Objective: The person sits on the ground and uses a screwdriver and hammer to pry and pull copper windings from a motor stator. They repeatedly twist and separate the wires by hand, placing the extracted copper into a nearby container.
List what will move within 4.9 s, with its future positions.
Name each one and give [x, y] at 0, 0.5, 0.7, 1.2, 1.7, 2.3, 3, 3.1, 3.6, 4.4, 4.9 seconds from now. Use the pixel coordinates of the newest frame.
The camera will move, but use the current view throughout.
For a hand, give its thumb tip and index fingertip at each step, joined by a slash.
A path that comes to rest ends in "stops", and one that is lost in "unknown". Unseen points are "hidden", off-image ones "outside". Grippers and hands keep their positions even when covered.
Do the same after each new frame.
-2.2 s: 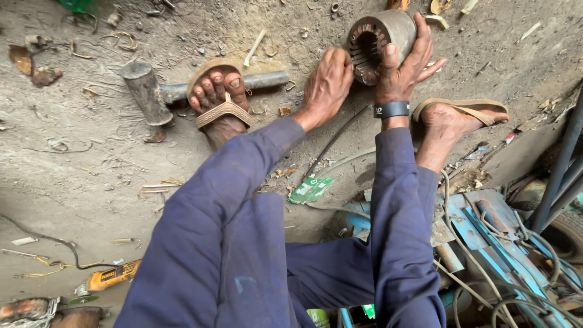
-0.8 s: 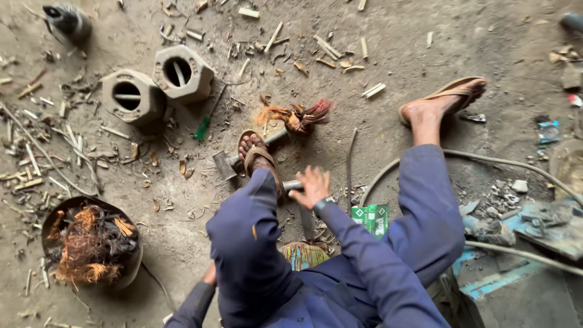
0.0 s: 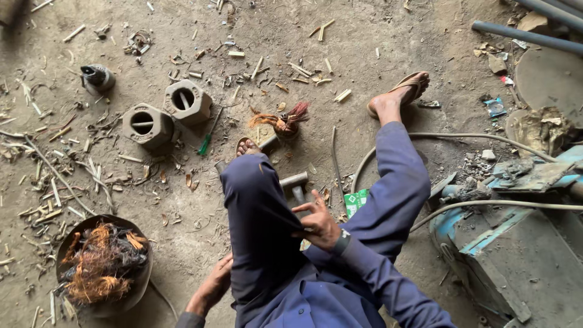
motor stator with copper windings: [285, 126] [285, 126] [285, 126] [293, 110] [285, 109] [285, 125] [289, 137] [289, 139] [285, 145] [284, 135] [284, 135]
left hand: [234, 262]/[244, 252] [235, 191]/[233, 184] [274, 145]/[276, 140] [293, 125]/[294, 124] [278, 120]/[277, 121] [278, 130]/[276, 132] [284, 141]/[274, 140] [283, 141]/[274, 141] [275, 149]/[271, 148] [279, 141]/[275, 139] [276, 139]/[274, 139]
right hand: [294, 236]/[292, 229] [387, 195]/[409, 176] [373, 209]/[404, 190] [386, 211]/[416, 192] [379, 88]/[401, 95] [377, 95]/[400, 89] [374, 85]/[400, 87] [374, 86]/[398, 86] [328, 134]/[339, 120] [291, 151]/[305, 151] [297, 150]/[307, 149]

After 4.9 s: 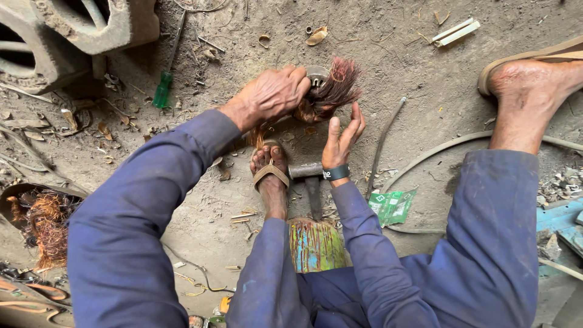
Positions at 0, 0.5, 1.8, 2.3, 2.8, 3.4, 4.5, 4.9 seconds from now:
motor stator with copper windings: [314, 97] [309, 93] [315, 99] [290, 100] [294, 107] [297, 106] [312, 104] [312, 103]
left hand: [298, 85]/[293, 82] [276, 63]/[276, 64] [297, 84]/[279, 87] [225, 68]/[214, 61] [276, 109]/[272, 109] [271, 74]/[271, 74] [310, 93]/[295, 84] [313, 93]/[302, 81]
right hand: [336, 120]/[356, 104] [337, 124]/[355, 109] [342, 120]/[351, 106] [331, 124]/[351, 107] [292, 104]/[331, 73] [299, 129]/[298, 104] [304, 126]/[310, 105] [278, 125]/[312, 95]

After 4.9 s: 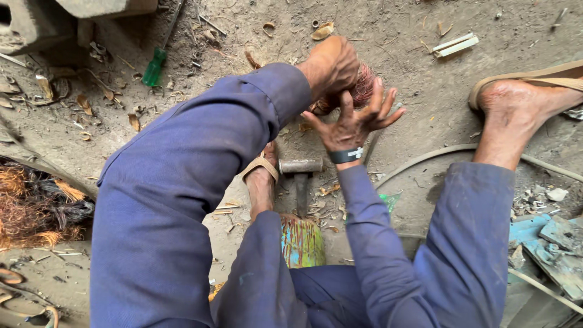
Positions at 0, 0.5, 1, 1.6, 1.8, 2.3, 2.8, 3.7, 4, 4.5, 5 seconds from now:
motor stator with copper windings: [335, 93] [327, 92] [312, 94] [302, 113] [304, 112] [303, 111] [303, 112] [309, 113] stops
left hand: [335, 82]/[325, 68] [334, 66]/[324, 64] [295, 85]/[294, 80] [283, 126]/[278, 128] [286, 125]/[285, 129] [291, 119]/[286, 122] [288, 122]/[282, 122] [297, 114]/[292, 117] [295, 110]/[295, 108] [298, 115]/[298, 109] [295, 111]/[293, 112]
right hand: [300, 112]/[345, 84] [315, 121]/[360, 97] [310, 124]/[337, 101] [321, 103]/[314, 90] [320, 101]/[315, 90] [320, 100]/[317, 89] [321, 99]/[317, 87] [328, 98]/[323, 87] stops

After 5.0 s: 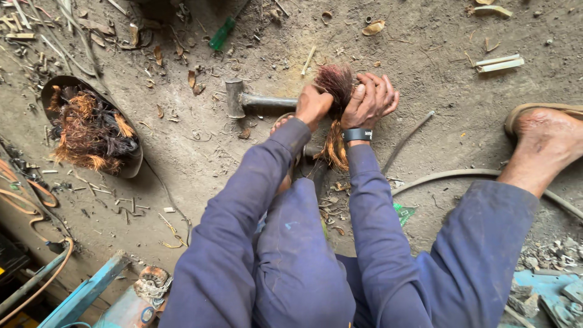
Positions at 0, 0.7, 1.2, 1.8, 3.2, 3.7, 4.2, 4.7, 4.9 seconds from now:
motor stator with copper windings: [339, 95] [328, 108] [323, 110] [341, 109] [343, 110] [377, 121] stops
left hand: [328, 98]/[326, 100] [323, 110]/[318, 103] [315, 117]/[317, 109] [292, 115]/[290, 110] [330, 116]/[333, 95] [256, 222]/[261, 213] [221, 251]/[244, 244] [213, 271]/[225, 244] [216, 256]/[224, 234]
right hand: [362, 85]/[359, 78] [358, 94]/[355, 88] [354, 96]/[354, 87] [366, 96]/[373, 88] [355, 113]/[375, 88] [328, 239]/[338, 216] [287, 308]/[273, 295] outside outside

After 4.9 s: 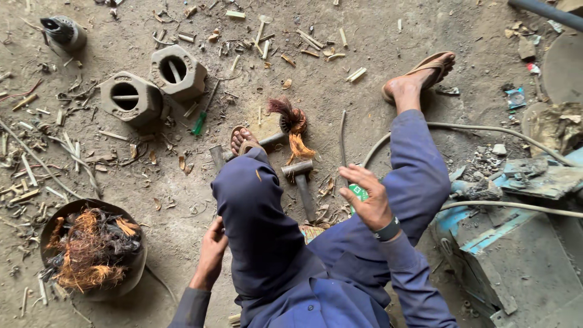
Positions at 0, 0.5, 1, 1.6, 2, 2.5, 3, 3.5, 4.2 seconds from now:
motor stator with copper windings: [292, 120] [292, 120] [292, 120] [292, 120] [292, 120] [292, 120] [292, 120] [283, 129] [284, 136]
left hand: [232, 230]/[231, 216] [232, 218]/[237, 214] [220, 244]/[224, 214] [228, 283]/[222, 242] [224, 272]/[210, 230] [204, 200]/[187, 172] [202, 185]/[200, 175] [280, 142]/[275, 146] [282, 151]/[279, 152]
right hand: [339, 191]/[340, 173] [341, 185]/[343, 165] [330, 191]/[332, 161] [338, 216]/[333, 195] [366, 172]/[363, 145] [407, 154]/[424, 123] [296, 142]/[297, 125] [293, 158]/[300, 155] [293, 159]/[296, 156]

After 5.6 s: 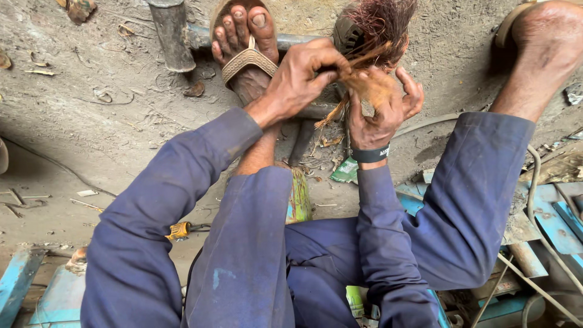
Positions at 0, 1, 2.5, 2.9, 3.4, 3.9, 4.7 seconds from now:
motor stator with copper windings: [369, 36] [395, 34] [424, 27] [390, 23] [341, 27] stops
left hand: [334, 78]/[343, 69] [417, 66]/[425, 59] [427, 43]/[441, 27] [375, 52]/[387, 35] [329, 40]/[338, 25] [325, 20]/[332, 9] [322, 31]/[323, 14]
right hand: [352, 90]/[358, 80] [401, 72]/[409, 71] [433, 57]/[448, 36] [391, 60]/[411, 36] [341, 44]/[357, 28] [364, 43]/[372, 33] [329, 49]/[345, 29]

